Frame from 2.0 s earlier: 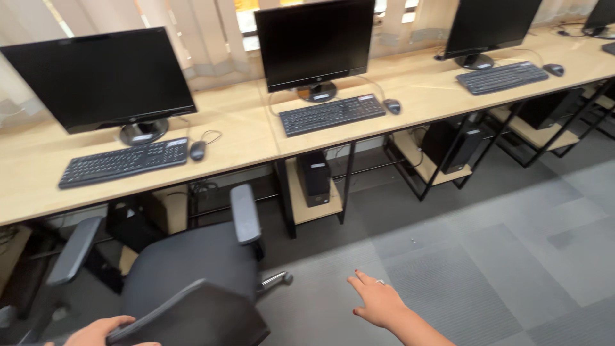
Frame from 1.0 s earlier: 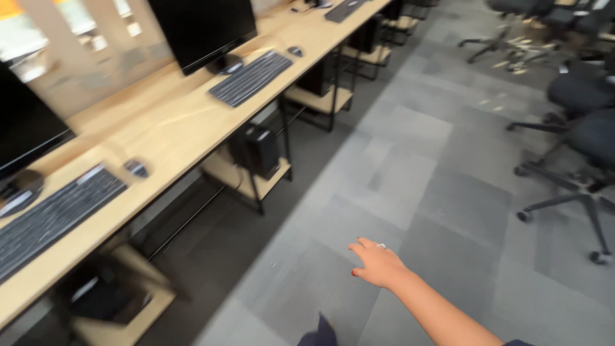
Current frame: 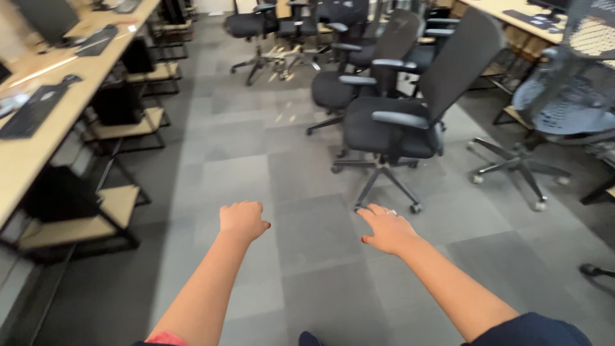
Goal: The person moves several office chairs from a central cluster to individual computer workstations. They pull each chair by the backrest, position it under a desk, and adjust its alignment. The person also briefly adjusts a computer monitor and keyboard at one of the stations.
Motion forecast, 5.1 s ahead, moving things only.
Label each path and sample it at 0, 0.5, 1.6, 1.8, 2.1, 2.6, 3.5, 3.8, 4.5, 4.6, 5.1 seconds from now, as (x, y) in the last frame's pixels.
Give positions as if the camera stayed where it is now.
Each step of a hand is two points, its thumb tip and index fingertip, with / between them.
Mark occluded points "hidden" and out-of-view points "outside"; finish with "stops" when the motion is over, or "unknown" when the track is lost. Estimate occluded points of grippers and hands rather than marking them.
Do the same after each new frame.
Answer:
black high-back office chair: (413, 115) (413, 115) (413, 97) (422, 91) (432, 101) (422, 109) (371, 112) (354, 113) (318, 149) (313, 155) (290, 180)
left hand: (267, 228)/(257, 218) (331, 189)/(323, 180) (421, 87)/(424, 87) (481, 75)/(462, 70) (497, 96)/(484, 98) (428, 115)/(425, 116) (337, 99)/(338, 98) (310, 106)/(309, 102) (271, 153)/(268, 149) (266, 159)/(263, 155) (246, 189)/(241, 185)
right hand: (365, 241)/(360, 211) (399, 196)/(399, 171) (482, 61)/(478, 56) (486, 64)/(481, 60) (498, 72)/(483, 57) (474, 100)/(470, 90) (370, 100)/(370, 95) (344, 102)/(342, 98) (307, 134)/(300, 130) (302, 140)/(296, 135) (287, 149)/(279, 142)

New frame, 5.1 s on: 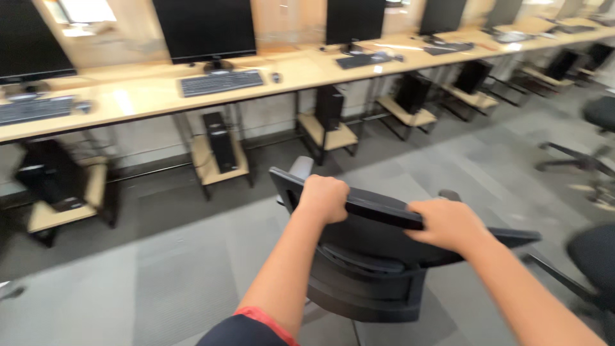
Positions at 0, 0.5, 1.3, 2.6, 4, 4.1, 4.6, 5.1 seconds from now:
black high-back office chair: (370, 250) (316, 236) (185, 225) outside outside outside outside outside
left hand: (336, 210)/(339, 203) (278, 202)/(280, 196) (129, 221)/(129, 213) outside outside outside outside outside
right hand: (405, 229)/(410, 216) (365, 205)/(371, 196) (228, 185)/(233, 169) (65, 178)/(69, 169) outside outside outside outside

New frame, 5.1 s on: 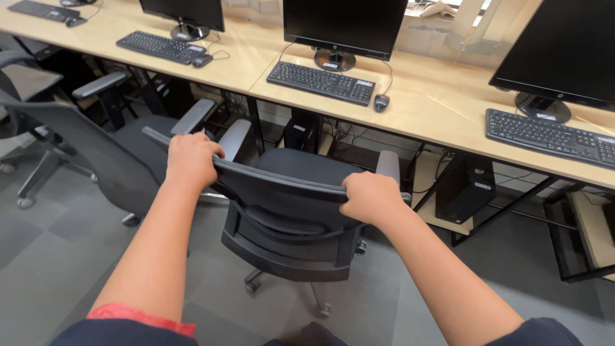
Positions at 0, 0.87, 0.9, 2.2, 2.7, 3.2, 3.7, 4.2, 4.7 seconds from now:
black high-back office chair: (293, 211) (293, 211) (292, 212) (307, 229) (303, 230) (303, 231) (303, 241) (325, 262) hidden
left hand: (212, 171)/(220, 159) (209, 151)/(221, 146) (209, 151)/(221, 146) (281, 203)/(290, 190) (278, 200)/(292, 182) (276, 204)/(290, 189) (277, 203)/(291, 186) (327, 222)/(325, 199) outside
right hand: (350, 209)/(347, 194) (335, 218)/(342, 212) (334, 218)/(341, 212) (358, 223)/(365, 212) (359, 226)/(368, 215) (360, 231)/(366, 220) (374, 241)/(375, 212) outside outside

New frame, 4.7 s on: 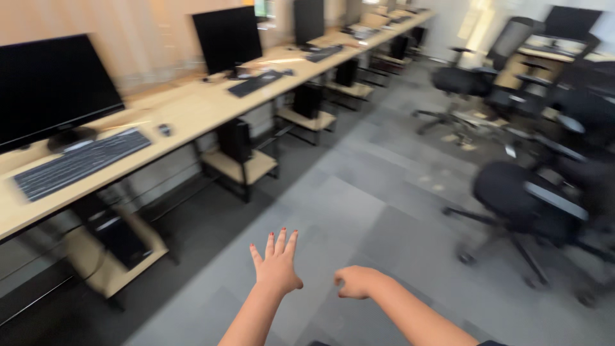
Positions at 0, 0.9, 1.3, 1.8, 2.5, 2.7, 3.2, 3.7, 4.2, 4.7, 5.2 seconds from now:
black office chair with rounded mesh back: (543, 197) (543, 197) (543, 197) (543, 197) (564, 180) (557, 176) (567, 190) (575, 191) (575, 182) (550, 183) (557, 200)
left hand: (296, 291)/(293, 233) (427, 229)/(439, 204) (484, 229)/(497, 209) (560, 227)/(560, 210) outside outside outside outside outside (585, 186)/(590, 183) (576, 202)/(583, 201)
right hand: (341, 296)/(338, 283) (470, 248)/(473, 232) (551, 294)/(557, 283) outside outside outside outside outside outside outside outside

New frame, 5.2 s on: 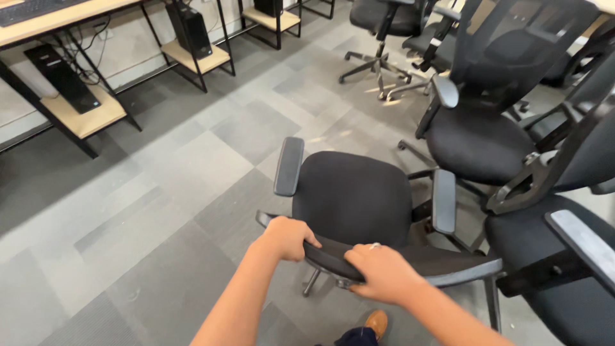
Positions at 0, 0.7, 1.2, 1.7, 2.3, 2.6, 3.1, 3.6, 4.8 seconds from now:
black office chair with rounded mesh back: (357, 226) (347, 237) (326, 244) (279, 235) (191, 228) (161, 231) (103, 235) (42, 247) outside
left hand: (294, 251)/(316, 248) (272, 278)/(292, 275) (257, 302)/(278, 293) (222, 315)/(244, 295) (157, 311)/(158, 286) (126, 314)/(127, 292) (50, 328)/(56, 307) outside outside
right hand: (355, 289)/(354, 263) (420, 325)/(410, 294) (417, 317)/(400, 292) (378, 273)/(358, 254) (271, 219)/(258, 212) (236, 208)/(228, 205) (170, 213)/(157, 207) (112, 227)/(100, 222) outside

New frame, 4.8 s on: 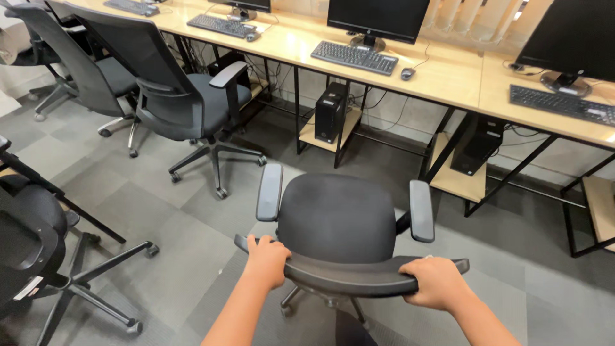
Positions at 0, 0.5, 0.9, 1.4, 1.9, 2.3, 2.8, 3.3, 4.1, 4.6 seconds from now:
black office chair with rounded mesh back: (338, 240) (290, 198) (287, 188) (276, 177) (285, 172) (294, 168) (287, 167) (276, 161) (284, 155) (273, 147)
left hand: (274, 272)/(286, 258) (220, 222)/(237, 213) (228, 204)/(242, 196) (225, 189)/(240, 186) (233, 184)/(246, 179) (236, 179)/(251, 175) (234, 178)/(243, 177) (230, 168)/(240, 169) (241, 165)/(253, 163) (228, 154)/(242, 154)
right hand: (406, 294)/(401, 276) (336, 244)/(335, 230) (328, 235)/(330, 224) (319, 226)/(322, 213) (322, 218)/(325, 205) (322, 217)/(327, 206) (308, 229)/(315, 214) (297, 219)/(308, 209) (315, 176)/(329, 193) (305, 164)/(316, 181)

